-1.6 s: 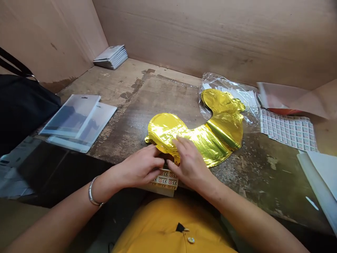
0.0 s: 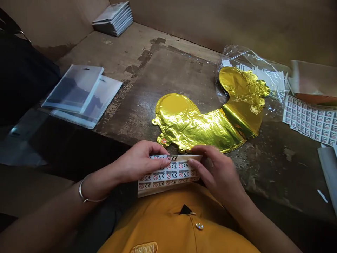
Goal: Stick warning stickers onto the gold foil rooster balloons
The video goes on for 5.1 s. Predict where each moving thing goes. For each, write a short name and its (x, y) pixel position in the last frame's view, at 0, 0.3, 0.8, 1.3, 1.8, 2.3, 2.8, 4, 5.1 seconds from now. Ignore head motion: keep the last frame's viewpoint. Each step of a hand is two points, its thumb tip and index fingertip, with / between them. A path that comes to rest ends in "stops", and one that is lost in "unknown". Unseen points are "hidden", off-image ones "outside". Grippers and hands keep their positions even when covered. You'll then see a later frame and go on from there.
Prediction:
sheet of CE warning stickers: (167, 173) (162, 179) (159, 180) (172, 166) (172, 163) (171, 163) (171, 163) (167, 162) (170, 162)
gold foil rooster balloon: (207, 130) (207, 130) (207, 130) (207, 130) (207, 130) (207, 130) (207, 130) (208, 127) (214, 127)
small CE warning sticker: hidden (174, 160) (173, 160) (194, 141) (173, 132) (169, 134) (169, 134) hidden hidden
left hand: (174, 161)/(171, 164) (174, 164)/(173, 167) (175, 163)/(172, 167) (160, 158)/(161, 161) (159, 154)/(161, 157) (160, 154)/(162, 158) (160, 155)/(161, 158) (151, 155)/(152, 160) (160, 151)/(161, 155)
right hand: (190, 160)/(190, 153) (179, 159)/(175, 154) (183, 169)/(172, 162) (192, 142)/(191, 143) (176, 130)/(176, 134) (173, 133)/(173, 137) (172, 133)/(173, 138) (170, 137)/(169, 136) (176, 130)/(175, 135)

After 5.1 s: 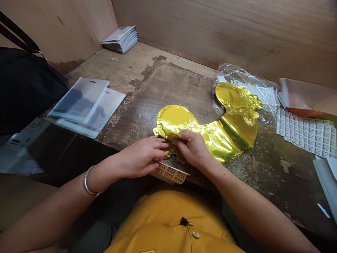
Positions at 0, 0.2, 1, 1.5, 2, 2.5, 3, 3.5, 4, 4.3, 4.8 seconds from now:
sheet of CE warning stickers: (170, 173) (168, 174) (167, 175) (170, 181) (168, 180) (164, 182) (161, 180) (160, 181) (170, 174) stops
gold foil rooster balloon: (212, 139) (215, 137) (239, 111) (238, 105) stops
small CE warning sticker: hidden hidden hidden hidden (166, 166) (166, 166) (165, 165) (169, 169) (171, 145) (174, 142) (169, 143)
left hand: (160, 161)/(161, 165) (160, 160)/(159, 164) (155, 160)/(157, 165) (168, 175)/(164, 179) (169, 169)/(166, 170) (164, 163)/(170, 169) (163, 161)/(167, 171) (165, 161)/(166, 170) (164, 164)/(167, 164) (162, 163)/(166, 162) (161, 163)/(166, 162)
right hand: (175, 140)/(175, 145) (176, 137)/(181, 140) (260, 115)/(260, 117) (180, 178)/(177, 171) (184, 167)/(181, 159) (174, 166)/(169, 165) (175, 175)/(166, 172) (174, 174)/(168, 172) (174, 143)/(175, 146) (177, 142)/(177, 144) (173, 143)/(173, 147)

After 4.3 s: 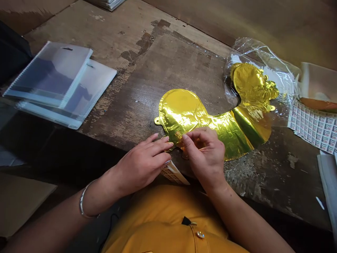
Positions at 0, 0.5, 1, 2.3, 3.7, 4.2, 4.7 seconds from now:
gold foil rooster balloon: (217, 128) (217, 128) (217, 128) (222, 131) (234, 130) (231, 133) (273, 83)
left hand: (165, 160)/(170, 159) (164, 160)/(169, 158) (165, 159)/(169, 159) (162, 159)/(166, 158) (170, 159)/(168, 160) (180, 158)/(179, 161) (176, 158)/(170, 161)
right hand: (185, 135)/(184, 137) (178, 137)/(178, 141) (179, 136)/(178, 141) (183, 135)/(179, 138) (188, 114)/(200, 126) (189, 150)/(195, 123) (279, 98)/(279, 105)

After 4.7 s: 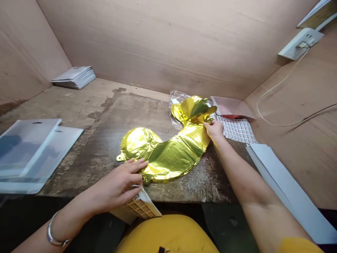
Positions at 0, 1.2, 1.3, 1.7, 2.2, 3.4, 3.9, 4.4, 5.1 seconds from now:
sheet of CE warning stickers: (140, 204) (138, 213) (137, 212) (135, 212) (134, 212) (135, 204) stops
gold foil rooster balloon: (194, 114) (188, 119) stops
small CE warning sticker: hidden (134, 196) (134, 196) (133, 195) (135, 197) (135, 168) (132, 168) (133, 167) hidden
left hand: (139, 188)/(134, 193) (142, 199)/(138, 203) (141, 198)/(140, 201) (142, 196)/(137, 203) (141, 201)/(140, 200) (126, 197)/(130, 197) stops
right hand: (201, 121)/(203, 125) (145, 195)/(140, 189) (140, 194)/(136, 191) (144, 198)/(137, 196) (142, 199)/(138, 199) (139, 166)/(140, 170) (137, 166)/(139, 170) (137, 165)/(140, 168) (147, 158)/(143, 156)

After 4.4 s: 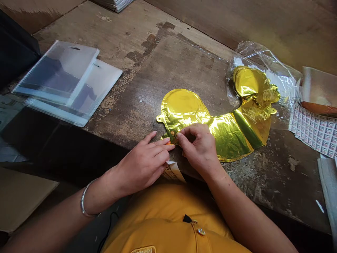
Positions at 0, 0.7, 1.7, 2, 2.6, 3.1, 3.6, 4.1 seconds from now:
sheet of CE warning stickers: (173, 171) (173, 174) (178, 173) (177, 173) (176, 171) (176, 171) (177, 174) (190, 181)
gold foil rooster balloon: (218, 131) (218, 131) (227, 132) (227, 132) (221, 118) (265, 96) (255, 94) (265, 96)
left hand: (164, 161)/(168, 162) (163, 162)/(167, 163) (170, 153)/(171, 154) (169, 151)/(171, 152) (166, 152)/(169, 150) (167, 152)/(168, 149) (167, 152)/(168, 151) (172, 164)/(167, 161)
right hand: (180, 133)/(181, 137) (194, 128)/(189, 124) (181, 130)/(184, 129) (190, 125)/(190, 133) (202, 140)/(204, 126) (327, 85)/(305, 87) (248, 104)/(254, 94) (231, 176)/(223, 166)

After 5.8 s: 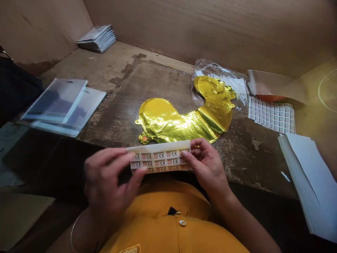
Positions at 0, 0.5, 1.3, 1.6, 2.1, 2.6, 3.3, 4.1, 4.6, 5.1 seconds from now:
sheet of CE warning stickers: (160, 158) (169, 165) (165, 168) (157, 169) (155, 165) (162, 168) (159, 164) (150, 176) (147, 177) (146, 178)
left hand: (145, 164)/(137, 150) (166, 169)/(168, 166) (160, 170)/(159, 166) (138, 159)/(133, 146) (129, 157)/(125, 159) (145, 163)/(146, 165) (149, 161)/(149, 138) (162, 162)/(163, 167) (163, 160)/(160, 169) (161, 158)/(158, 168)
right hand: (182, 151)/(188, 149) (177, 165)/(175, 150) (179, 165)/(178, 168) (180, 164)/(179, 168) (179, 165)/(178, 168) (179, 164)/(178, 169) (174, 159)/(178, 166) (170, 160)/(165, 156) (170, 160)/(162, 154) (171, 167)/(161, 163)

